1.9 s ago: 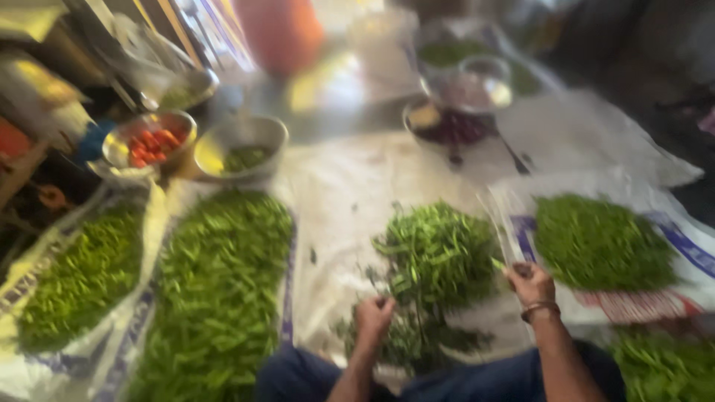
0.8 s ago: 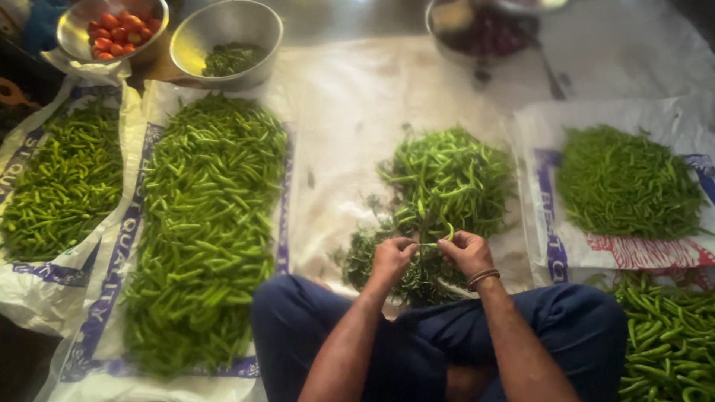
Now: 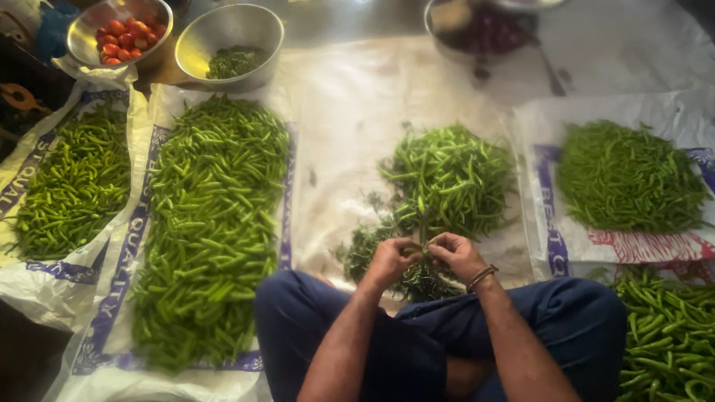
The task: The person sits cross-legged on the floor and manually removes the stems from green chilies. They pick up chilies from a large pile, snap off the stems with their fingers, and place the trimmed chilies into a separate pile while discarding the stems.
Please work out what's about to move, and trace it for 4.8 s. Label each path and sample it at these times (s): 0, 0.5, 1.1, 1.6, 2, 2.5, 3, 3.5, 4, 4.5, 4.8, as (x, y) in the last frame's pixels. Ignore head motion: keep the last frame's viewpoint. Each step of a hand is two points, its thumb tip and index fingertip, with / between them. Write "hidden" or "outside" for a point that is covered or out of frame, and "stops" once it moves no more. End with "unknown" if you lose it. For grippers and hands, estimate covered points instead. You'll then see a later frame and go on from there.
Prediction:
green chili: hidden hidden (459, 220) (443, 239) (440, 245) (422, 250) hidden hidden hidden hidden hidden
green chili: hidden hidden hidden hidden hidden hidden hidden (455, 246) (445, 249) (421, 256) (422, 251)
left hand: (420, 255)/(420, 246) (337, 212)/(342, 221) (381, 228)/(382, 229) (411, 240)/(410, 235) (411, 261)/(406, 257) (414, 252)/(413, 248) (384, 225)/(384, 226) (398, 235)/(400, 234) (412, 249)/(411, 247) (425, 265)/(429, 252) (422, 257)/(422, 248)
right hand: (432, 247)/(429, 246) (505, 210)/(501, 218) (459, 236)/(464, 232) (438, 239)/(438, 241) (438, 244)/(436, 244) (431, 251)/(429, 248) (439, 214)/(453, 208) (441, 248)/(441, 240) (431, 250)/(430, 248) (435, 250)/(436, 254) (436, 247)/(435, 248)

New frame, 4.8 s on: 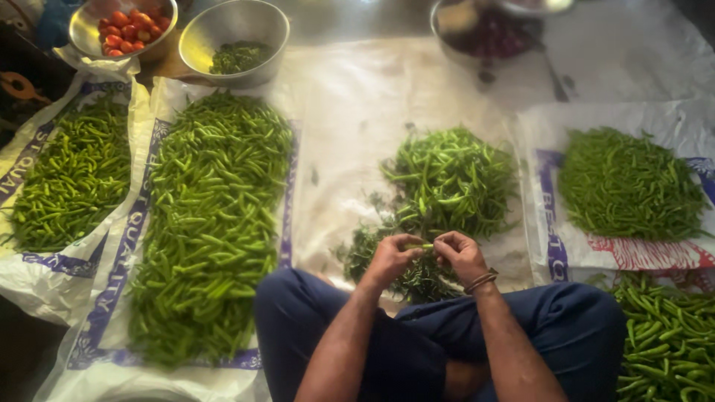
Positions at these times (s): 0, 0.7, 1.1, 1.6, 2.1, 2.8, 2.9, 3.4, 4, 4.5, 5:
green chili: hidden hidden (486, 222) (445, 238) (423, 242) (353, 221) (289, 186) hidden hidden hidden hidden
green chili: hidden hidden hidden hidden hidden hidden hidden (468, 211) (433, 240) (434, 244) hidden
left hand: (422, 251)/(423, 242) (385, 221)/(385, 220) (384, 225)/(386, 225) (405, 240)/(405, 238) (414, 253)/(414, 243) (360, 212)/(361, 216) (332, 214)/(334, 213) (365, 218)/(371, 224) (410, 235)/(409, 230) (423, 264)/(424, 252) (394, 235)/(392, 233)
right hand: (437, 242)/(436, 243) (459, 202)/(452, 200) (467, 229)/(467, 218) (428, 238)/(427, 238) (431, 243)/(426, 233) (514, 226)/(504, 224) (492, 219)/(492, 218) (487, 207)/(484, 204) (434, 245)/(432, 235) (433, 260)/(432, 232) (452, 246)/(453, 241)

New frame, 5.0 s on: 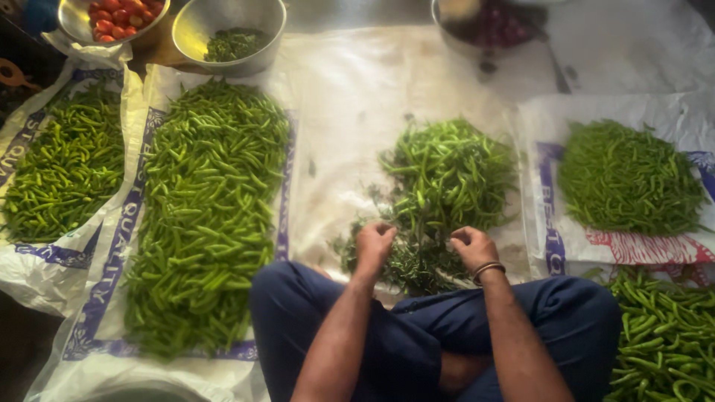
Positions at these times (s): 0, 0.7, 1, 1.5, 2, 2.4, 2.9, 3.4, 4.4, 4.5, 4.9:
green chili: hidden (448, 237) (423, 237) (422, 240) hidden hidden hidden hidden hidden hidden hidden
green chili: hidden hidden hidden hidden hidden (453, 243) (436, 243) hidden hidden hidden hidden
green chili: hidden hidden hidden hidden hidden hidden hidden (441, 205) (461, 233) (455, 230) (444, 228)
left hand: (394, 229)/(392, 228) (407, 232)/(399, 228) (419, 243)/(417, 233) (415, 241)/(416, 233) (370, 208)/(376, 213) (401, 225)/(403, 224) (426, 241)/(428, 247) (407, 238)/(404, 235) (399, 229)/(399, 228) (399, 227)/(400, 226) (408, 233)/(408, 227)
right hand: (453, 240)/(454, 235) (445, 239)/(442, 234) (431, 240)/(428, 236) (431, 239)/(431, 237) (421, 227)/(427, 225) (453, 240)/(451, 242) (445, 253)/(442, 246) (441, 205)/(449, 205) (453, 232)/(455, 239) (446, 229)/(448, 236) (432, 230)/(434, 234)

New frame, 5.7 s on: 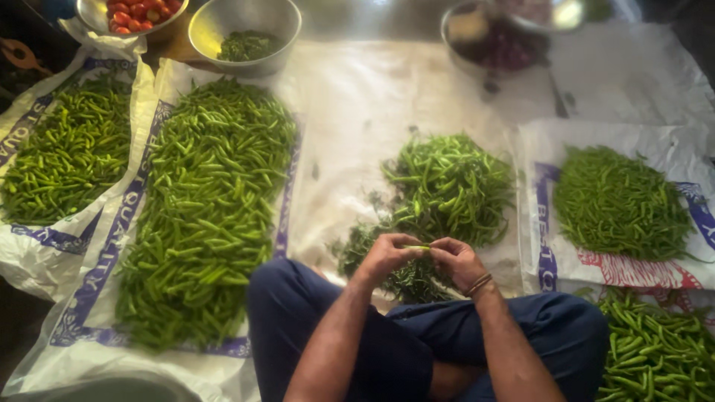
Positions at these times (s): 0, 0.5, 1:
left hand: (421, 252)/(421, 244) (382, 222)/(384, 232) (362, 219)/(366, 222)
right hand: (434, 250)/(432, 246) (460, 237)/(459, 235) (457, 278)/(459, 274)

